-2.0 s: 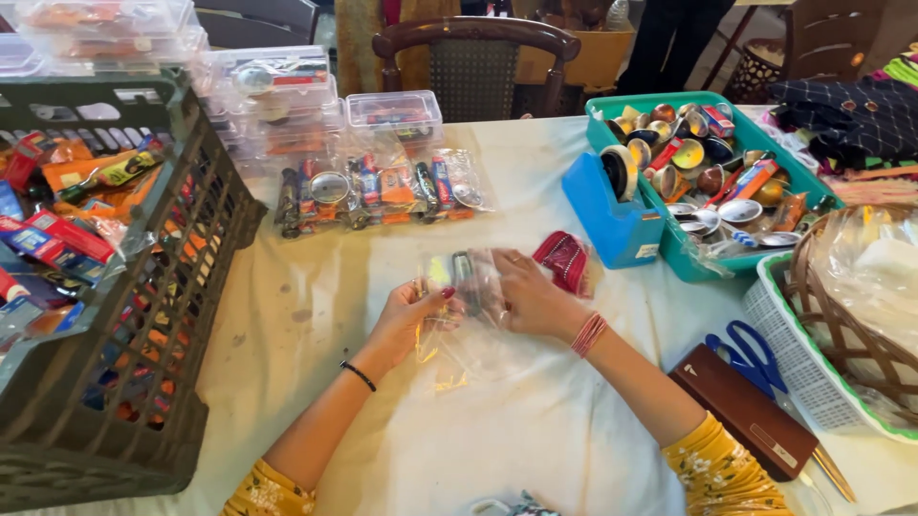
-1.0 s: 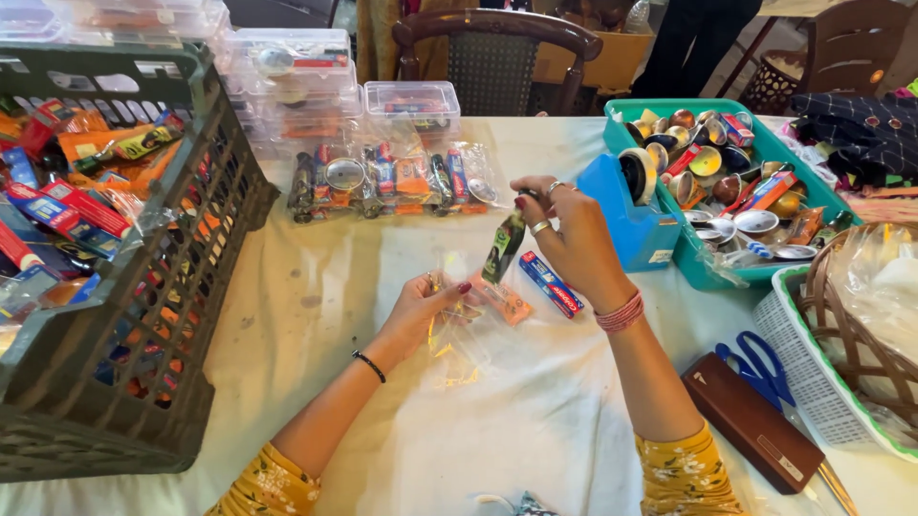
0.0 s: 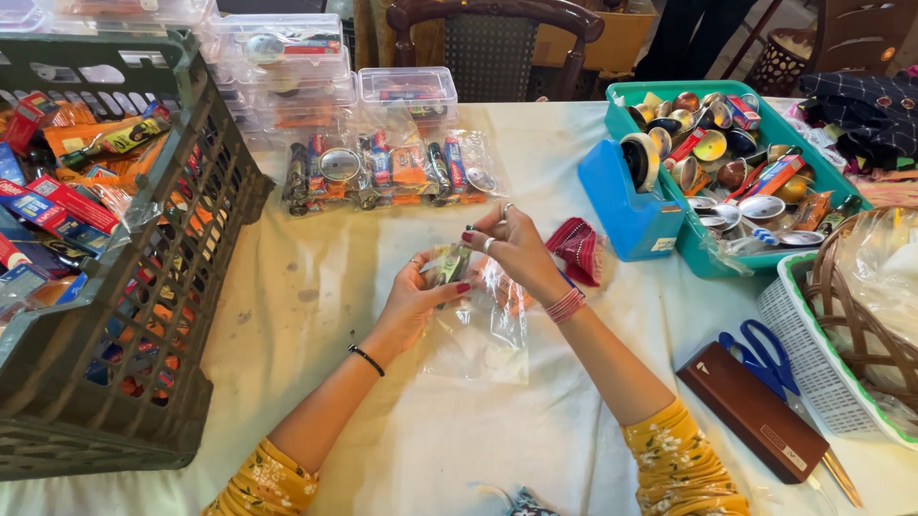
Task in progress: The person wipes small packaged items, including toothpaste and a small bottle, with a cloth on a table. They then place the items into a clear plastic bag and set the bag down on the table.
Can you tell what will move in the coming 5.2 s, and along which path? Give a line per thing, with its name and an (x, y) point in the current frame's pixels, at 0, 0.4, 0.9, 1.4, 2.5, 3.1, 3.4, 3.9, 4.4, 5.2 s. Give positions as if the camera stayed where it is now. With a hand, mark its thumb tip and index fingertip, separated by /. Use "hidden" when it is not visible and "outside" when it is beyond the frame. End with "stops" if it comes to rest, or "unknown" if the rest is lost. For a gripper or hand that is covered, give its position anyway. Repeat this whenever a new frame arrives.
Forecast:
clear plastic bag: (478, 322) (481, 331) (494, 286) (499, 283) (499, 319) (483, 289) (485, 292) (461, 285) (459, 289) (493, 307)
small dark bottle: (453, 268) (438, 325) (470, 259) (484, 252) (455, 301) (447, 290) (448, 292) stops
red and blue toothpaste box: (563, 280) (563, 280) (563, 280) (563, 280) (563, 280) (565, 276) (567, 248) (568, 175) (528, 201) (513, 242)
left hand: (459, 285)/(450, 250) (459, 284)/(442, 244) (463, 297)/(467, 259) (451, 283)/(486, 265) (471, 307)/(481, 298) (463, 283)/(469, 282) (465, 286)/(472, 283) stops
right hand: (470, 236)/(482, 227) (454, 273)/(458, 274) (501, 220)/(502, 222) (516, 218)/(517, 218) (510, 261)/(489, 257) (537, 273)/(547, 253) (550, 243)/(556, 220) (563, 176)/(602, 148) (525, 191)/(539, 164) (518, 211)/(529, 195)

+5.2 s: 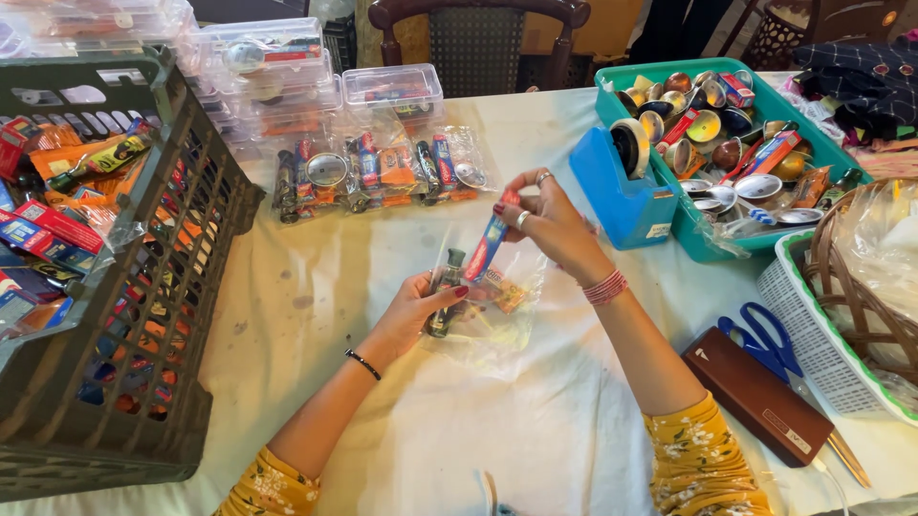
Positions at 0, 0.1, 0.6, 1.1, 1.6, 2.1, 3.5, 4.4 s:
clear plastic bag: (485, 304) (485, 304) (481, 310) (477, 308) (474, 284) (479, 284) (480, 304) (480, 309)
red and blue toothpaste box: (491, 239) (487, 248) (476, 277) (458, 317) (459, 295) (465, 297) (468, 309) (472, 304)
orange sachet: (501, 291) (501, 291) (501, 291) (501, 291) (501, 291) (501, 291) (524, 249) (507, 275)
red patterned cloth: (572, 230) (572, 230) (572, 230) (572, 230) (573, 248) (597, 234) stops
left hand: (460, 290)/(468, 283) (461, 289)/(472, 282) (457, 283)/(465, 283) (463, 291)/(468, 276) (459, 283)/(457, 269) (462, 286)/(462, 271) (476, 302)/(476, 274) (478, 301)/(474, 277)
right hand: (503, 206)/(514, 189) (499, 214)/(511, 198) (489, 238)/(497, 225) (488, 268)/(483, 267) (550, 227)/(560, 223) (530, 257)/(537, 252) (544, 237)/(521, 221) (520, 254)/(524, 244)

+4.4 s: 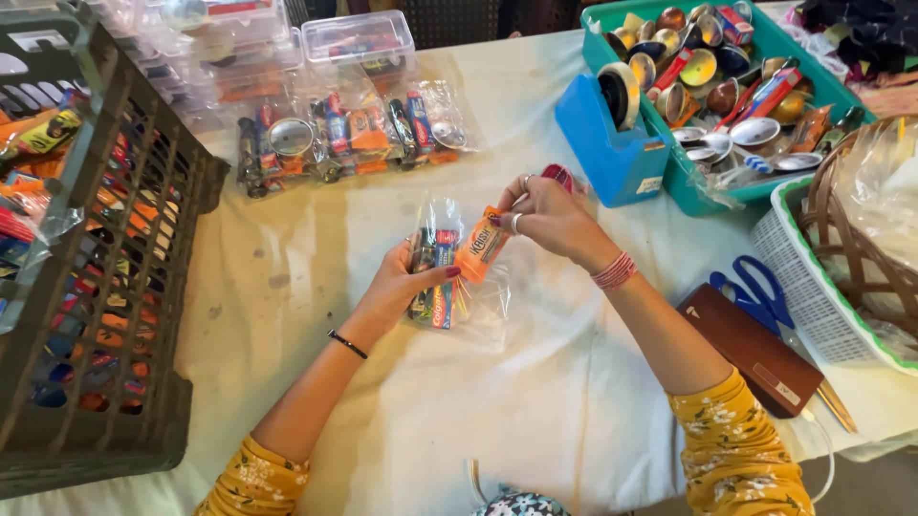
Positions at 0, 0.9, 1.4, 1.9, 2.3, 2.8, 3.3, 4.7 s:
clear plastic bag: (459, 280) (460, 279) (449, 254) (463, 235) (481, 220) (477, 222) (458, 240) (401, 164)
small dark bottle: (423, 275) (422, 276) (415, 265) (434, 248) (454, 231) (453, 234) (430, 257) (380, 191)
red and blue toothpaste box: (443, 278) (443, 280) (437, 262) (456, 243) (477, 226) (476, 228) (451, 253) (404, 184)
orange sachet: (482, 244) (472, 300) (472, 274) (489, 249) (503, 236) (502, 237) (484, 259) (436, 186)
left hand: (456, 272)/(451, 247) (449, 265)/(447, 250) (445, 263)/(438, 244) (440, 245)/(445, 238) (460, 281)/(469, 258) (450, 280)/(463, 253) (456, 265)/(451, 245) (410, 225)/(391, 186)
right hand: (498, 220)/(502, 209) (500, 258)/(473, 257) (490, 200)/(497, 175) (495, 217)/(488, 233) (520, 201)/(508, 216) (519, 199)/(507, 214) (499, 216)/(489, 237) (514, 203)/(492, 207)

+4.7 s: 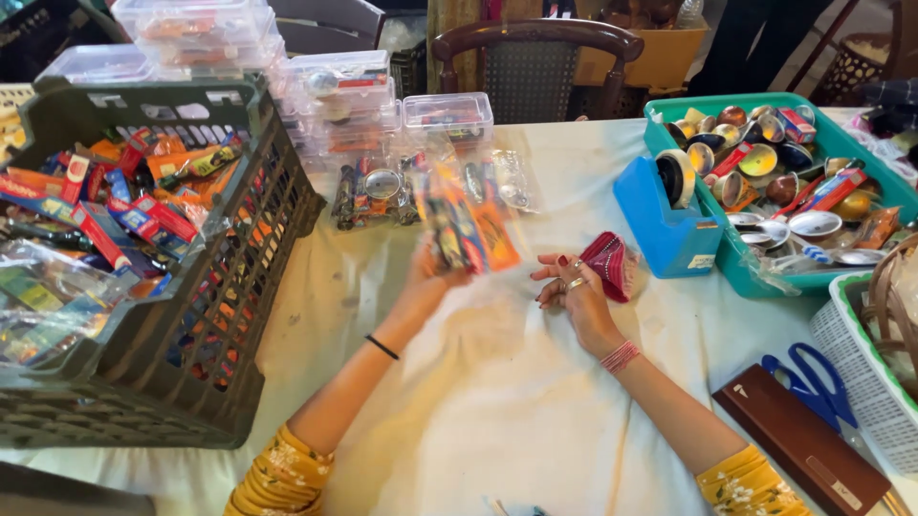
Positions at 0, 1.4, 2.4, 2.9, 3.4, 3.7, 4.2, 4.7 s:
clear plastic bag: (466, 215) (372, 132) (369, 165) (380, 167) (384, 165) (336, 213) stops
small dark bottle: (445, 236) (339, 145) (340, 170) hidden hidden hidden (311, 225) (311, 225)
red and blue toothpaste box: (466, 232) (362, 141) (363, 165) (369, 153) (368, 152) (351, 174) (324, 210) (324, 210)
orange sachet: (495, 236) (398, 152) (388, 174) (394, 171) (394, 169) (350, 218) stops
left hand: (468, 269)/(455, 234) (353, 165)/(352, 158) (352, 173)/(329, 154) (402, 193)/(396, 168) (398, 191)/(381, 156) (398, 180)/(375, 144) (267, 69)/outside (182, 88)/(158, 29)
right hand: (565, 258)/(544, 260) (560, 261)/(538, 269) (560, 261)/(537, 271) (559, 262)/(535, 273) (560, 262)/(535, 274) (557, 261)/(534, 276) (524, 260)/(498, 280) (498, 263)/(469, 284)

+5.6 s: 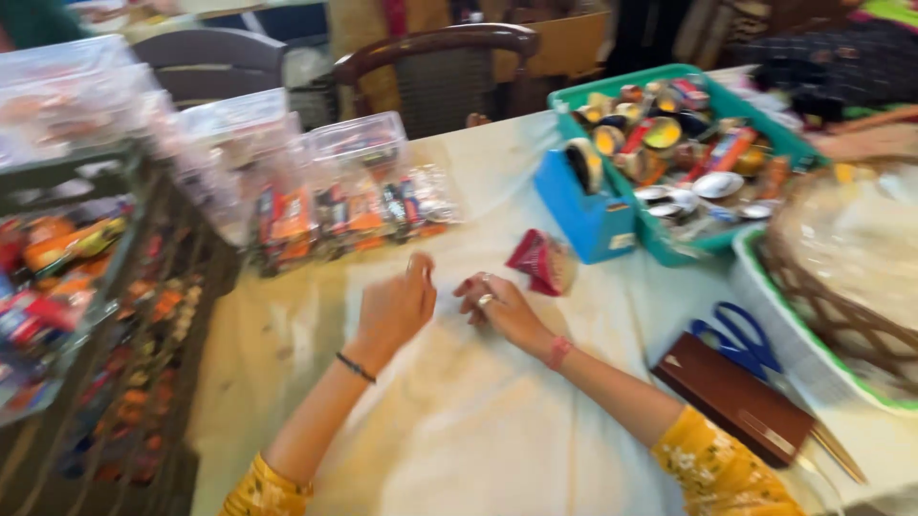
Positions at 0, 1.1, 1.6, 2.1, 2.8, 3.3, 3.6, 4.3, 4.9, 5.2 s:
blue and red toothpaste box: hidden hidden hidden hidden (531, 160) (549, 180) (542, 193) (552, 189) (551, 192) (560, 192)
left hand: (423, 278)/(421, 264) (280, 95)/(259, 78) (250, 234)/(203, 228) (237, 185)/(232, 189) (288, 181)/(265, 152) (250, 220)/(246, 214) (248, 228)/(240, 219) (252, 228)/(246, 224) (236, 244)/(238, 242) (234, 235)/(231, 234)

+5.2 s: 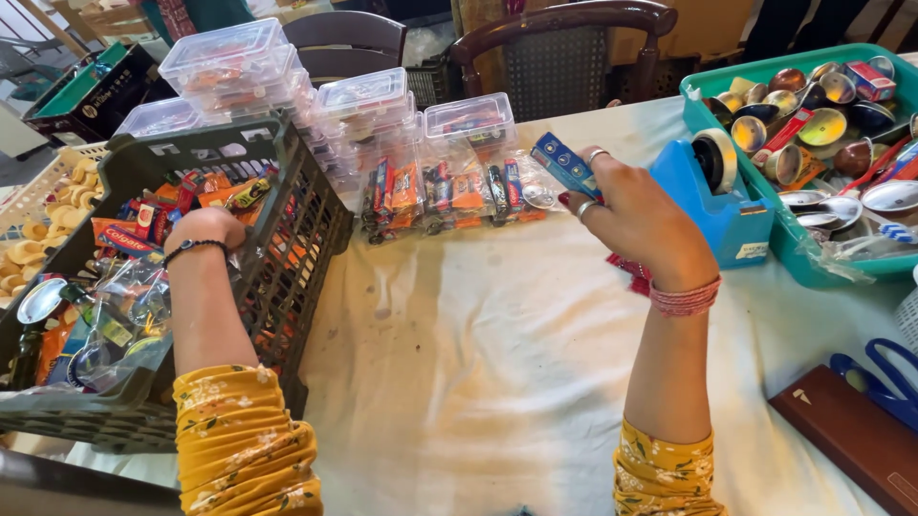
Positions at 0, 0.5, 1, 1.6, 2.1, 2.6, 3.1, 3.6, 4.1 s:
blue and red toothpaste box: (567, 166) (587, 157) (588, 155) (597, 153) (606, 151) (611, 151) (503, 222) (541, 277) (536, 289)
small dark bottle: hidden hidden hidden hidden hidden hidden (534, 378) (494, 336) (435, 321)
orange sachet: hidden hidden hidden hidden hidden (175, 102) (520, 312) (479, 272) (476, 280)
left hand: (226, 237)/(223, 236) (230, 235)/(224, 240) (222, 250)/(206, 250) (217, 249)/(201, 257) (227, 242)/(220, 250) (186, 149)/(172, 137) (510, 334)/(532, 323) (495, 297)/(488, 286) (499, 296)/(497, 256)
right hand: (570, 200)/(580, 169) (588, 191)/(594, 165) (590, 188)/(597, 159) (599, 189)/(604, 157) (610, 189)/(614, 155) (612, 189)/(622, 150) (513, 246)/(519, 212) (553, 301)/(557, 269) (563, 309)/(551, 283)

